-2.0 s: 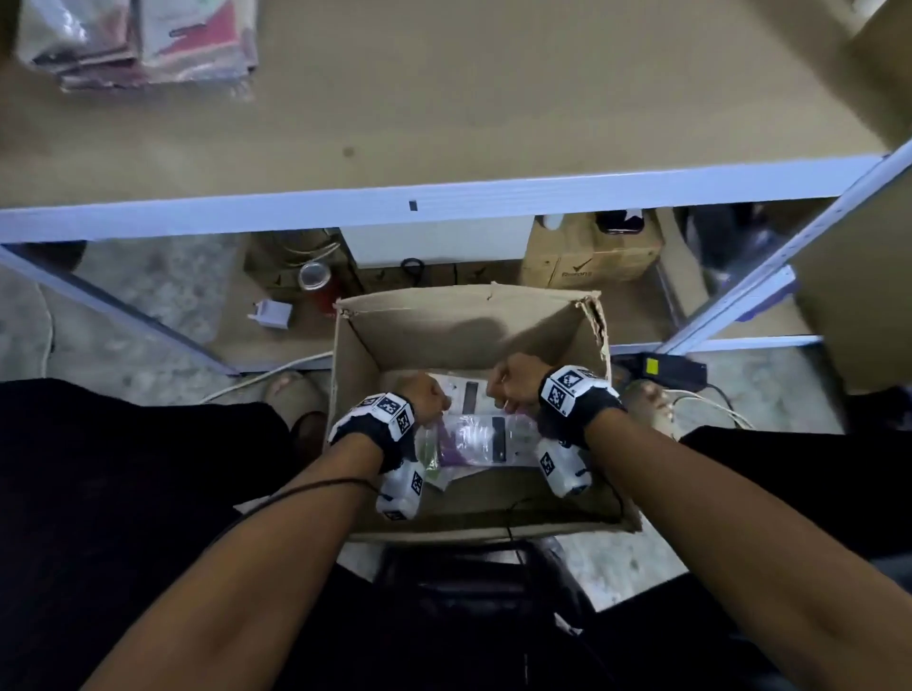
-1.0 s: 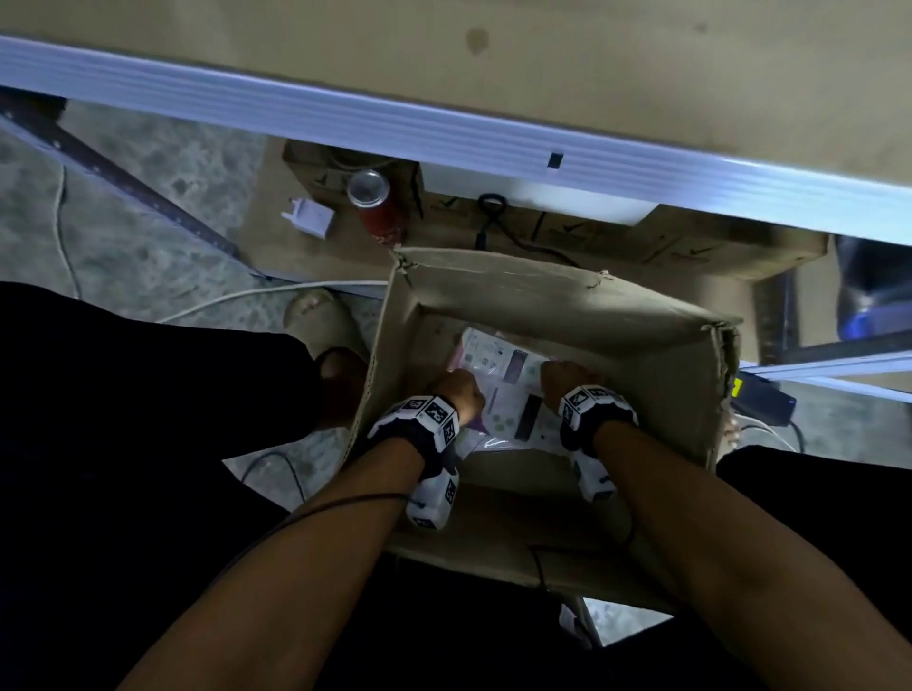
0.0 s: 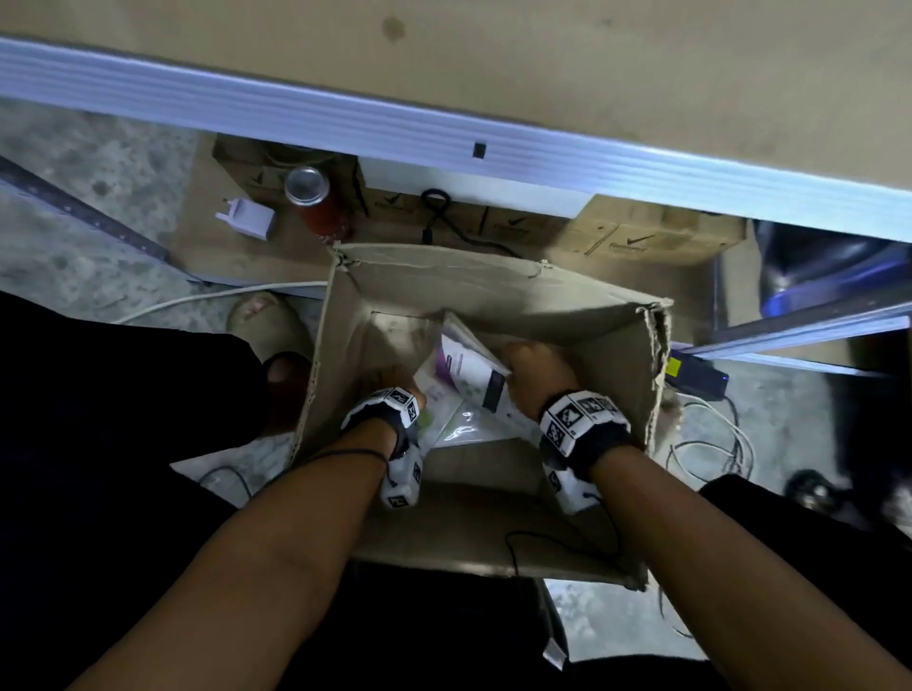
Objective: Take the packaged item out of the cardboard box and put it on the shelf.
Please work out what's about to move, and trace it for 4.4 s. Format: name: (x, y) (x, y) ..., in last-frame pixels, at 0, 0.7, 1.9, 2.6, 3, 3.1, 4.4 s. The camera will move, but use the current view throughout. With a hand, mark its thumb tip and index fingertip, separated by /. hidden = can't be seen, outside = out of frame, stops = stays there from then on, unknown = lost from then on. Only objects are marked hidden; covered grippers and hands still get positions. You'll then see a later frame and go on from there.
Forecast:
white packet with green label: (435, 410) (451, 416) (455, 435) (449, 417) (491, 410) (496, 399) outside
purple stocking packet: (482, 380) (494, 364) (502, 374) (501, 355) (524, 346) (546, 337) outside
pink beige stocking packet: (470, 342) (480, 323) (488, 334) (475, 322) hidden hidden (582, 5)
left hand: (408, 397)/(409, 373) (431, 399)/(427, 390) (452, 398)/(458, 401) (462, 404)/(464, 397) (484, 385)/(465, 378) (492, 375)/(465, 368) outside
right hand: (515, 373)/(509, 365) (526, 368)/(526, 343) (534, 372)/(532, 356) (541, 349)/(527, 317) (578, 317)/(551, 297) (605, 304)/(574, 281) outside

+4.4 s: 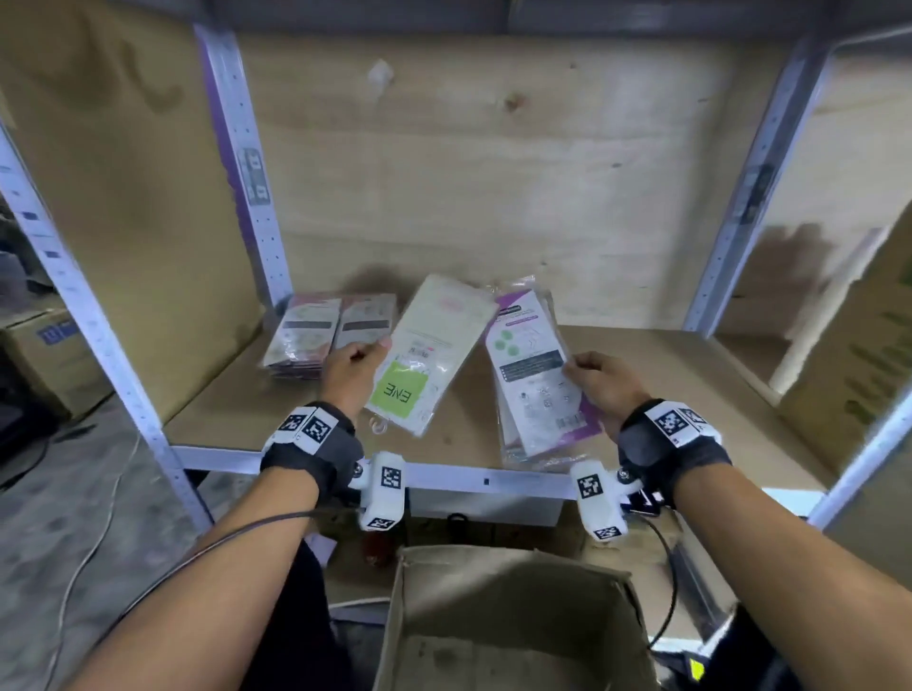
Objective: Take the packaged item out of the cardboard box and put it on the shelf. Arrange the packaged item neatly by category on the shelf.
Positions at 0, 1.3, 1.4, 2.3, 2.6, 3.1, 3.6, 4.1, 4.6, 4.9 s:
white packet with green label: (430, 353) (309, 328) (311, 325) (297, 324) stops
purple stocking packet: (536, 370) (369, 327) (379, 330) (510, 323) (516, 341) (565, 368) (541, 384) (555, 391) (569, 388) (574, 388)
pink beige stocking packet: (516, 427) (349, 357) (362, 327) stops
left hand: (389, 338)/(390, 358) (284, 309)/(268, 315) (289, 304)/(274, 306) (489, 286)/(485, 317) (500, 324)/(499, 329) (539, 329)/(538, 334) (472, 310)/(474, 325) (490, 325)/(483, 343) (498, 329)/(505, 335) (499, 326)/(503, 343)
right hand: (562, 369)/(560, 370) (377, 343)/(409, 329) (389, 344)/(414, 338) (547, 343)/(528, 332) (554, 379)/(547, 341) (599, 365)/(599, 362) (575, 378)/(569, 378) (589, 386)/(584, 386) (609, 386)/(603, 386) (617, 389)/(611, 389)

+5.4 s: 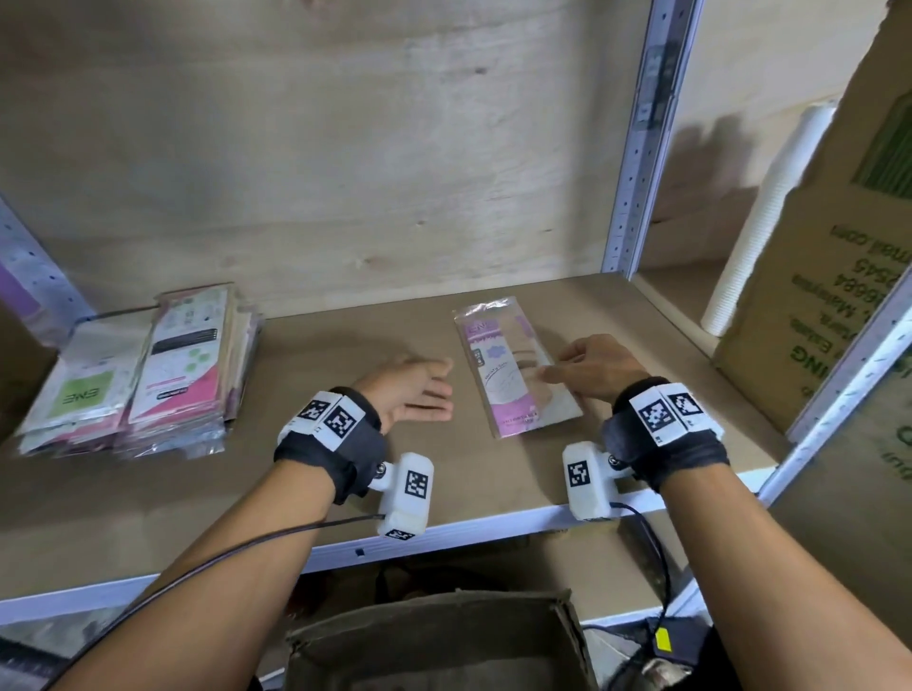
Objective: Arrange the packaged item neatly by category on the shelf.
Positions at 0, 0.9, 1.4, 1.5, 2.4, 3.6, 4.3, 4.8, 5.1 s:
purple stocking packet: (513, 368) (580, 333) stops
pink beige stocking packet: (182, 356) (182, 356) (182, 356) (182, 356) (182, 356) (390, 317) (412, 378) stops
left hand: (451, 363)/(449, 371) (571, 329)/(568, 330) (562, 328)/(538, 324) (535, 332)/(521, 330) (138, 350)/(147, 357) (341, 343)/(348, 333) (318, 306)/(322, 309) (312, 314)/(319, 344) (311, 318)/(328, 336)
right hand: (537, 372)/(559, 370) (593, 341)/(600, 332) (605, 339)/(609, 327) (604, 334)/(609, 324) (245, 354)/(263, 357) (470, 249)/(430, 286) (451, 373)/(441, 366) (474, 349)/(478, 346) (483, 354)/(476, 350)

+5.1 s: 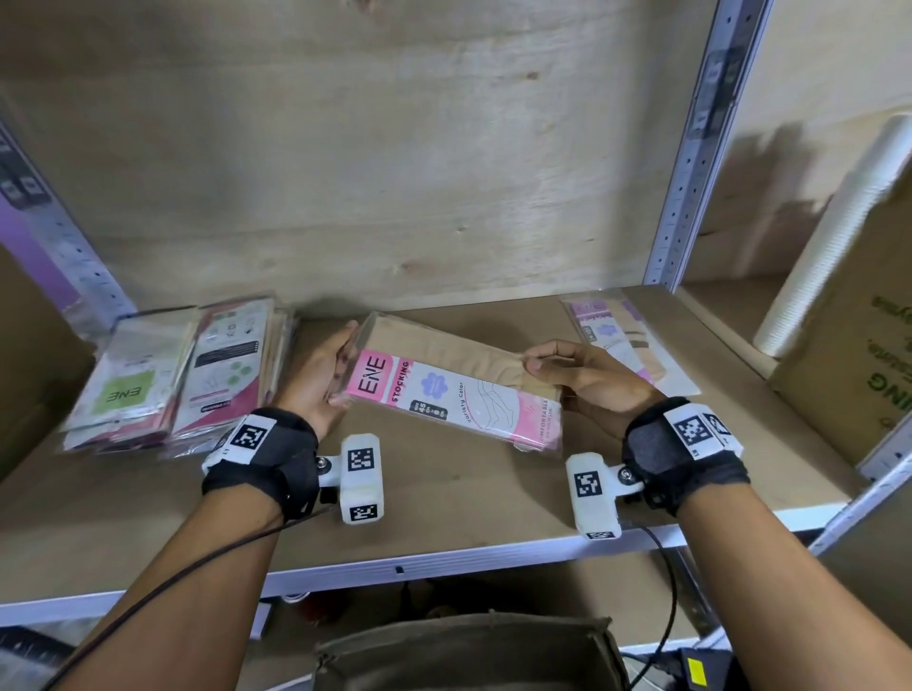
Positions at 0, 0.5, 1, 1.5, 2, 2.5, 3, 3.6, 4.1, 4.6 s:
pink beige stocking packet: (453, 383) (477, 344) (499, 350) (522, 356) (528, 355) (528, 356) (509, 339) stops
pink beige stocking packet: (224, 366) (224, 366) (224, 366) (224, 366) (224, 366) (224, 366) (224, 366) (220, 366) (250, 375) (358, 314)
left hand: (352, 324)/(371, 343) (432, 344)/(446, 373) (493, 396)/(477, 380) (507, 407)/(489, 382) (515, 402)/(497, 378) (516, 396)/(498, 376) (381, 352)/(376, 360) (153, 350)/(150, 359) (167, 390)/(176, 356) (311, 349)/(316, 343)
right hand: (528, 367)/(519, 362) (531, 357)/(541, 346) (543, 385)/(550, 361) (561, 381)/(566, 383) (565, 375)/(573, 390) (568, 374)/(578, 382) (472, 368)/(461, 366) (228, 375)/(250, 386) (272, 397)/(274, 382) (430, 253)/(402, 297)

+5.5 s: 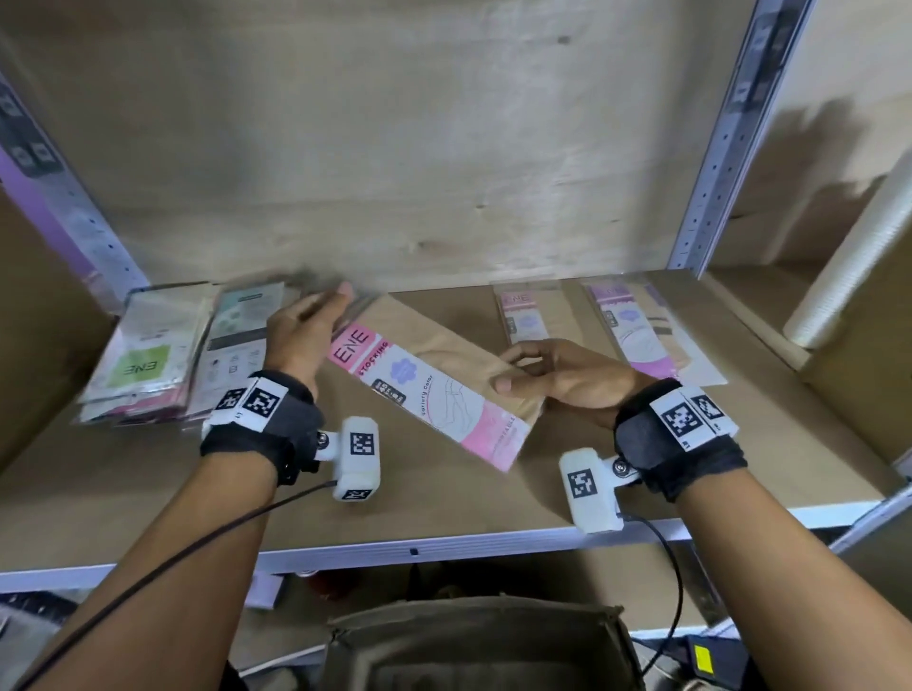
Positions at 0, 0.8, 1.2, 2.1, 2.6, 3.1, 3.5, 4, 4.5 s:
pink beige stocking packet: (435, 380) (460, 361) (462, 357) (508, 304) (548, 337) (552, 339) (526, 321) stops
left hand: (351, 287)/(353, 292) (362, 284)/(387, 313) (360, 289)/(374, 299) (503, 360)/(497, 344) (544, 379)/(522, 362) (536, 376)/(513, 360) (494, 342)/(478, 347) (277, 339)/(276, 345) (166, 354)/(164, 360)
right hand: (498, 388)/(493, 378) (541, 350)/(540, 345) (540, 350)/(536, 349) (547, 339)/(566, 327) (584, 370)/(600, 351) (589, 376)/(602, 361) (581, 336)/(603, 325) (371, 359)/(374, 356) (244, 385)/(282, 368)

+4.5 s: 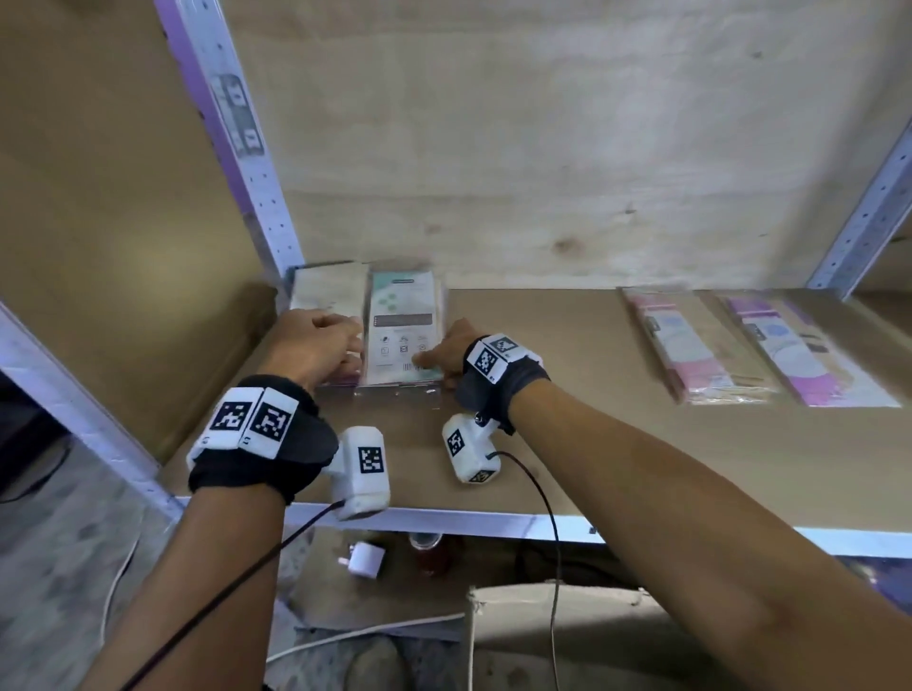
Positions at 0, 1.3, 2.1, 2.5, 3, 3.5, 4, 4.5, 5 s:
teal fishnet stocking packet: (402, 329) (623, 361) (644, 379) (632, 373) (628, 326) (733, 300) (847, 331) (856, 343) (873, 344)
left hand: (361, 324)/(361, 329) (565, 331)/(567, 331) (532, 291)/(533, 333) (517, 292)/(535, 318) (598, 347)/(587, 354) (703, 330)/(684, 318) (814, 364)/(779, 342) (820, 369)/(777, 344) (829, 348)/(783, 331)
right hand: (408, 361)/(432, 349) (650, 365)/(639, 349) (687, 371)/(669, 363) (678, 361)/(665, 356) (656, 340)/(652, 333) (752, 337)/(753, 317) (861, 363)/(869, 358) (874, 372)/(888, 362) (889, 362)/(889, 359)

